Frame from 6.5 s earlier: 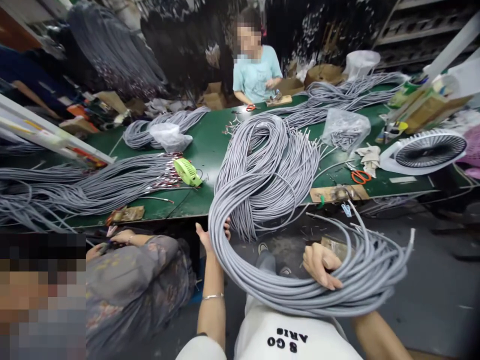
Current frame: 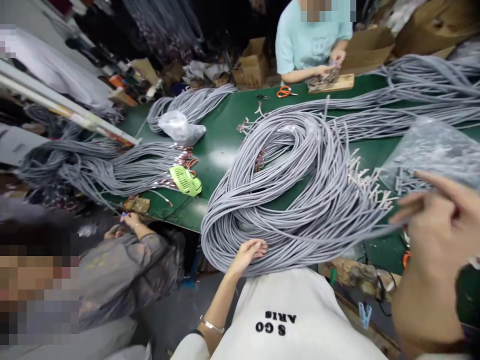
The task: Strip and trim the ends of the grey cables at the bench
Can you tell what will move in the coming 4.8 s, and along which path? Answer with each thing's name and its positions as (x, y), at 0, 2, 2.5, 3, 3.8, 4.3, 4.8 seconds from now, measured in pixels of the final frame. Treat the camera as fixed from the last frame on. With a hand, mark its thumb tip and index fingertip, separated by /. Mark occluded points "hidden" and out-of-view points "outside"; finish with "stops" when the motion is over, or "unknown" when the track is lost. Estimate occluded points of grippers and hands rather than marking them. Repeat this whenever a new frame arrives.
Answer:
bundle of grey cables: (281, 195) (273, 201) (269, 197) (272, 193) (282, 179) (279, 173) (285, 166)
right hand: (438, 197)/(420, 171) (314, 240)/(320, 251) (319, 236)/(326, 239) (311, 221)/(317, 226) (284, 125)/(285, 117) stops

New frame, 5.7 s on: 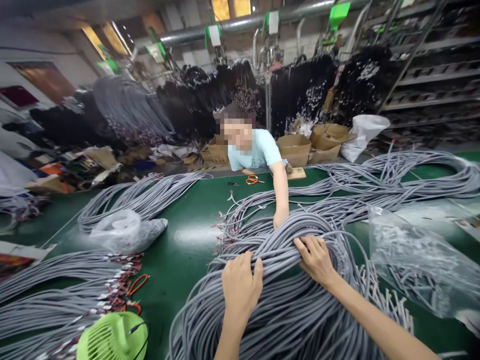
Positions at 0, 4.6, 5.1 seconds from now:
bundle of grey cables: (281, 280) (285, 348) (285, 348)
right hand: (303, 250)/(292, 241) outside outside

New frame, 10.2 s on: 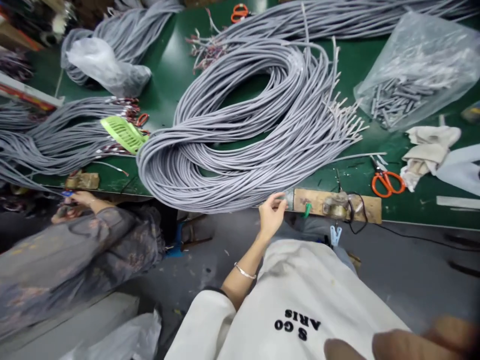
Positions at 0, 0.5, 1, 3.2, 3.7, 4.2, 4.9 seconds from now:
left hand: (288, 201)/(286, 194) (296, 190)/(298, 186) (298, 191)/(296, 188) unknown

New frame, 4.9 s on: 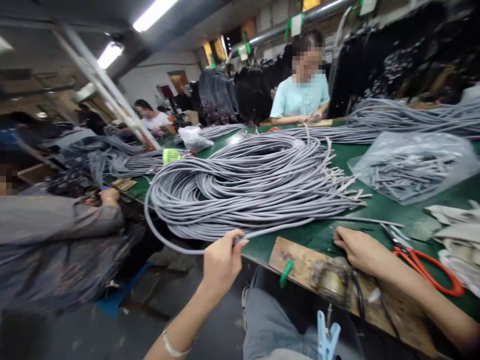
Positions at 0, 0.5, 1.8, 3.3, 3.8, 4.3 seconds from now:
single grey cable: (184, 251) (185, 242) (146, 200) (235, 196) (160, 208) (230, 201)
left hand: (244, 239)/(243, 236) (217, 248)/(217, 247) (139, 172)/(135, 174) unknown
right hand: (340, 239)/(340, 245) (338, 234)/(341, 241) (321, 250)/(317, 251) (333, 219)/(325, 222) (327, 239)/(322, 239) (394, 207)/(389, 207)

